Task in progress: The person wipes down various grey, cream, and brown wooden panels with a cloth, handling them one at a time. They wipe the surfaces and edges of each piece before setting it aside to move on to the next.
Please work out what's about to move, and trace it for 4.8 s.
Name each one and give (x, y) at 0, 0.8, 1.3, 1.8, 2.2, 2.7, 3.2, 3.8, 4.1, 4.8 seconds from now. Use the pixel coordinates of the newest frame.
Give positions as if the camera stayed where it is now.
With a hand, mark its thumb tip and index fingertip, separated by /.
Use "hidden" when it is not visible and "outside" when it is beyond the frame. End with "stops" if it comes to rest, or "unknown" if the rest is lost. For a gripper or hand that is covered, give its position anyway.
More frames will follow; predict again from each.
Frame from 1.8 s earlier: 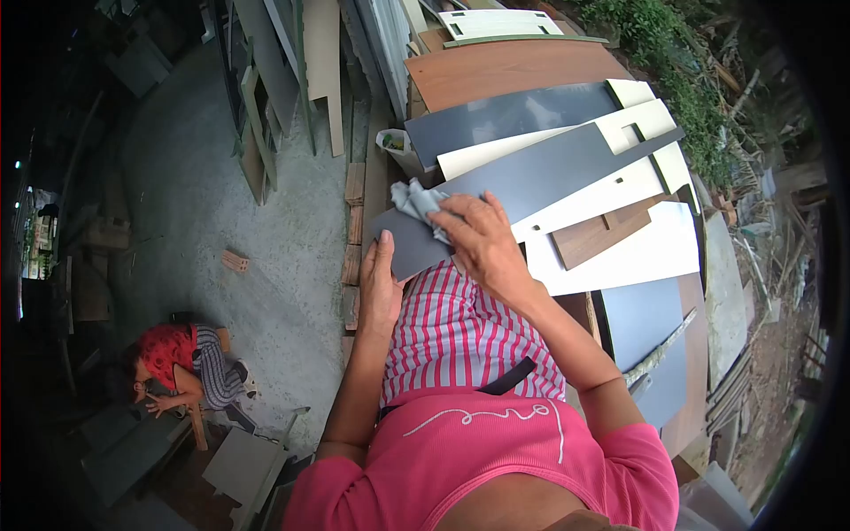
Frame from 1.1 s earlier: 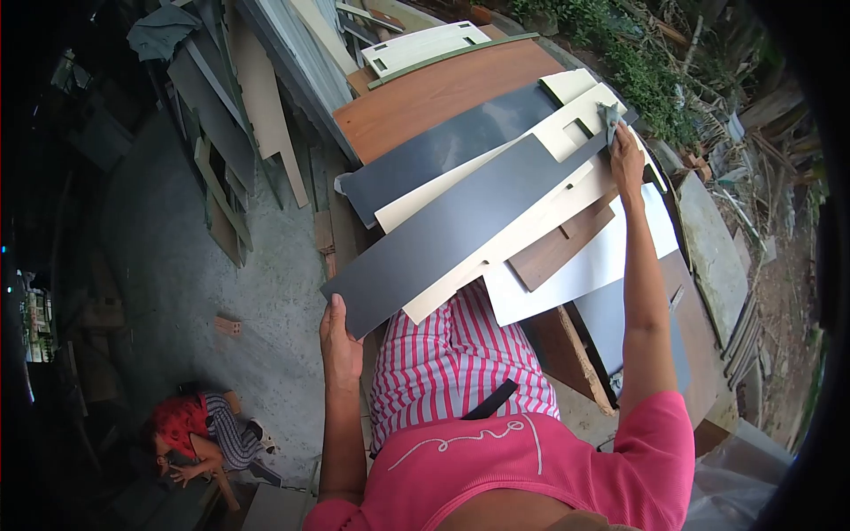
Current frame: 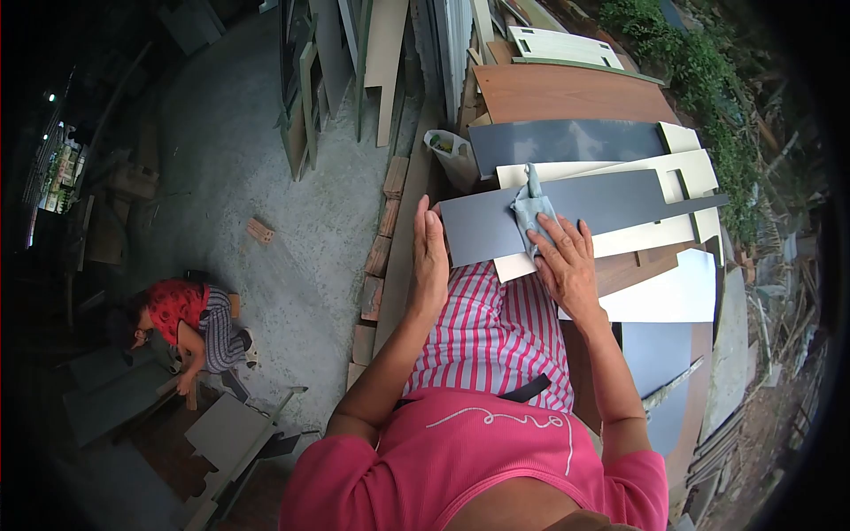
light blue-grey cloth: (533, 210) (663, 226) (658, 219) (637, 250) (634, 250) (634, 251) (635, 252) (642, 261) (605, 231) (627, 175)
grey panel with narrow extension: (578, 208) (580, 212) (585, 199) (565, 198) (550, 93) (567, 103) stops
cream panel with slot and notches: (624, 240) (624, 240) (624, 240) (611, 233) (610, 208) (607, 206) (608, 209) (617, 209) (610, 211) (593, 211)
left hand: (429, 214)/(427, 202) (471, 211)/(468, 202) (470, 193)/(470, 189) (429, 198)/(445, 197) (414, 101)/(431, 99) (456, 87)/(465, 95) (440, 138)/(437, 140) (524, 258)/(527, 269) (518, 255)/(520, 262) (475, 239)/(480, 243)
right hand: (542, 258)/(533, 233) (677, 220)/(665, 217) (668, 206)/(662, 218) (653, 244)/(660, 232) (649, 244)/(657, 228) (649, 242)/(655, 229) (648, 243)/(655, 228) (658, 266)/(655, 251) (612, 247)/(615, 227) (630, 203)/(633, 180)

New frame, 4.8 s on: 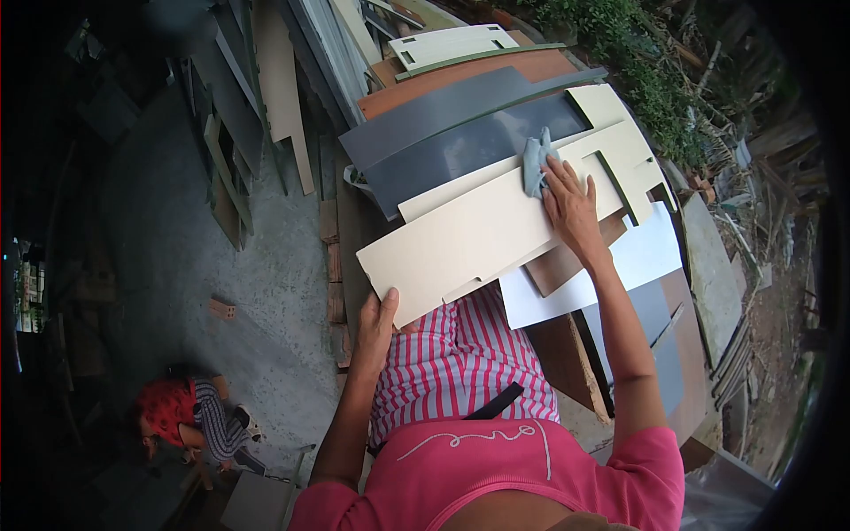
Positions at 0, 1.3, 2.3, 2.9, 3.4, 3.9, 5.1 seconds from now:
light blue-grey cloth: (537, 163) (634, 248) hidden (392, 262) (535, 223) (414, 224) (581, 170)
cream panel with slot and notches: (505, 219) (505, 222) (499, 236) (495, 216) (490, 233) (512, 229) (505, 244)
left hand: (391, 288)/(402, 286) (368, 296)/(342, 272) (367, 285)/(360, 272) (353, 273)/(358, 259) (361, 278)/(371, 270) (369, 287)/(371, 274) (374, 296)/(372, 277)
right hand: (548, 192)/(545, 167) (640, 240)/(655, 220) (677, 145)/(674, 120) (375, 299)/(353, 280) (526, 227)/(537, 203) (403, 281)/(384, 262) (601, 179)/(599, 162)

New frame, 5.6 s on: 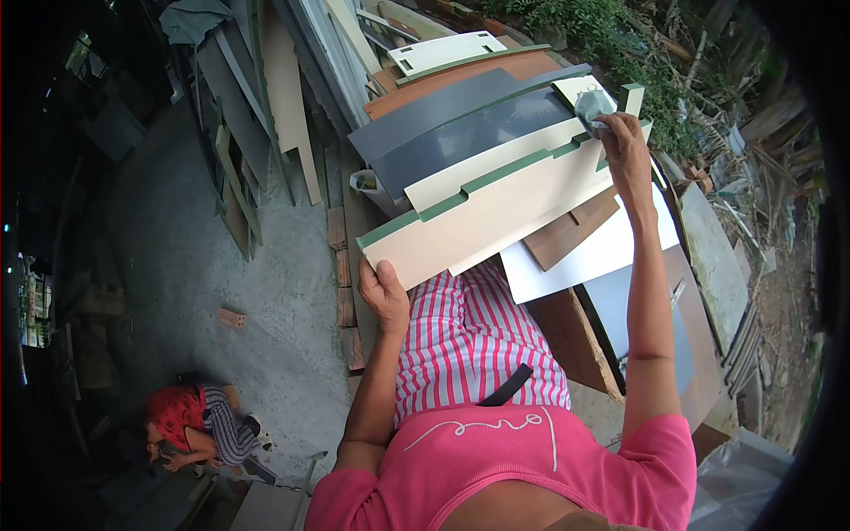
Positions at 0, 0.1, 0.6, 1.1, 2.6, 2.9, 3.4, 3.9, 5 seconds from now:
light blue-grey cloth: (594, 110) (584, 131) (593, 134) (653, 79) hidden (722, 138) (605, 158) (431, 195) (593, 179)
cream panel with slot and notches: (502, 206) (504, 208) (520, 193) (528, 180) (544, 178) (537, 172) (498, 185) stops
left hand: (383, 261)/(382, 248) (382, 260)/(382, 248) (372, 250)/(375, 243) (367, 244)/(371, 239) (363, 233)/(366, 231) (363, 221)/(368, 218) (362, 211)/(372, 210) (350, 215)/(384, 201) (383, 232)/(397, 230)
right hand: (605, 129)/(602, 119) (599, 133)/(596, 126) (607, 162)/(604, 146) (668, 102)/(664, 82) (652, 150)/(648, 136) (726, 165)/(733, 153) (598, 169)/(599, 162) (432, 235)/(433, 222) (619, 197)/(621, 191)

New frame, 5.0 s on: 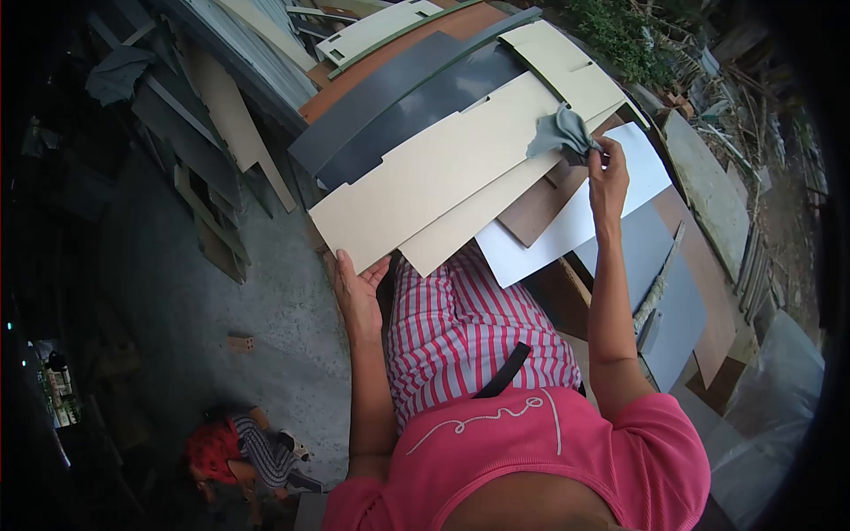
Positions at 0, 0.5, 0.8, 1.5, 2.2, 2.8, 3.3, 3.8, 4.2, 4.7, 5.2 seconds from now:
light blue-grey cloth: (562, 135) (452, 187) (543, 139) (583, 135) (515, 91) (501, 91) (502, 87) (366, 182) (599, 101) (502, 133) (548, 75)
cream panel with slot and notches: (458, 159) (459, 155) (445, 168) (483, 166) (437, 146) (394, 74) (394, 62) stops
wide cream L-shaped panel: (485, 206) (485, 206) (485, 206) (485, 206) (485, 206) (485, 206) (485, 206) (426, 173) (450, 166) (490, 121) (492, 95)
left hand: (337, 251)/(356, 240) (335, 249)/(352, 241) (308, 220)/(322, 212) (321, 225)/(327, 224) (288, 201)/(310, 202) (275, 131)/(288, 139) (274, 151)/(295, 148) (337, 224)/(372, 195) (372, 209)/(385, 200) (375, 203)/(387, 200) (372, 209)/(383, 206)
right hand: (595, 151)/(597, 143) (462, 227)/(459, 211) (580, 129)/(574, 119) (583, 110)/(594, 116) (492, 65)/(508, 59) (495, 99)/(504, 84) (498, 98)/(508, 82) (357, 223)/(345, 198) (593, 108)/(597, 97) (510, 162)/(498, 140) (552, 98)/(547, 80)

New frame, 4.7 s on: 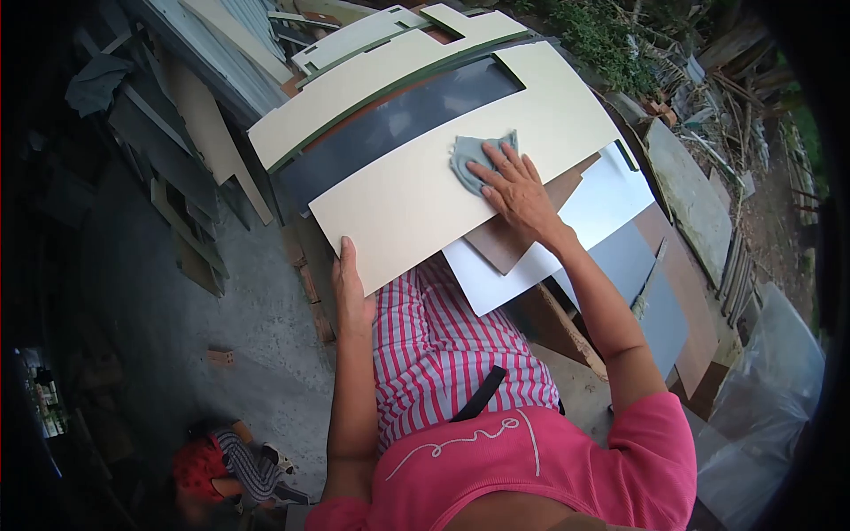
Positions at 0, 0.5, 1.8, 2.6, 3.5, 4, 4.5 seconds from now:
light blue-grey cloth: (478, 158) (529, 93) (628, 157) (705, 91) (499, 128) (472, 178) (450, 194)
wide cream L-shaped panel: (458, 173) (456, 166) (456, 184) (512, 174) (398, 138) (413, 149) (412, 181)
left hand: (344, 236)/(358, 228) (342, 241)/(354, 234) (333, 249)/(318, 240) (364, 310)/(346, 293) (239, 223)/(268, 202) (251, 247)/(276, 229) (275, 223)/(300, 217)
right hand: (486, 189)/(473, 166) (532, 117)/(528, 98) (628, 154)/(637, 149) (714, 104)/(714, 90) (490, 137)/(496, 117) (463, 169)/(454, 168) (450, 217)/(459, 185)

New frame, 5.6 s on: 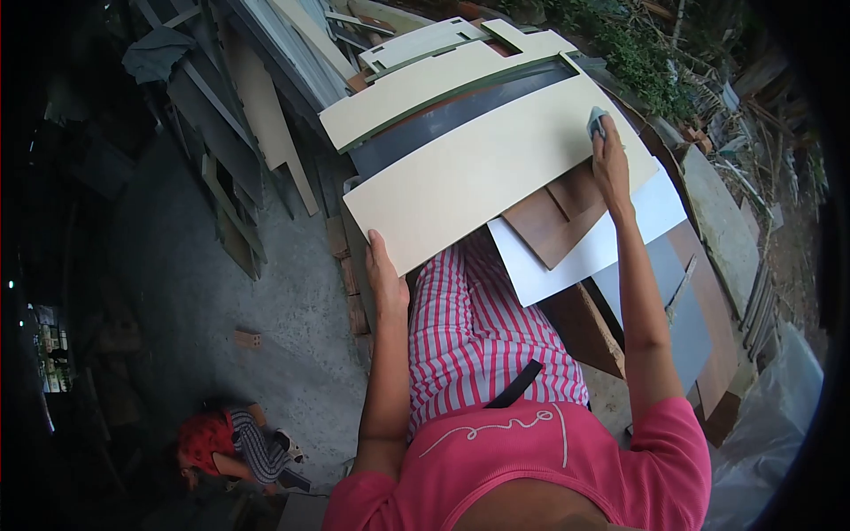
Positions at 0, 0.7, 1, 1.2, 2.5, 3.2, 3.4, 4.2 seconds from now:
light blue-grey cloth: (596, 123) (531, 106) (587, 83) (582, 72) (614, 146) (629, 148) (570, 125) (593, 117)
wide cream L-shaped panel: (498, 166) (498, 160) (507, 151) (511, 152) (516, 150) (513, 153) (502, 153) (499, 163)
left hand: (372, 230)/(380, 225) (362, 238)/(373, 229) (363, 237)/(372, 228) (366, 234)/(374, 226) (376, 232)/(382, 223) (373, 230)/(380, 220) (372, 230)/(381, 220) (355, 245)/(375, 230)
right hand: (598, 134)/(603, 117) (526, 124)/(520, 105) (571, 90)/(574, 75) (581, 79)/(588, 69) (607, 151)/(614, 137) (631, 148)/(641, 137) (562, 133)/(567, 119) (580, 118)/(596, 108)

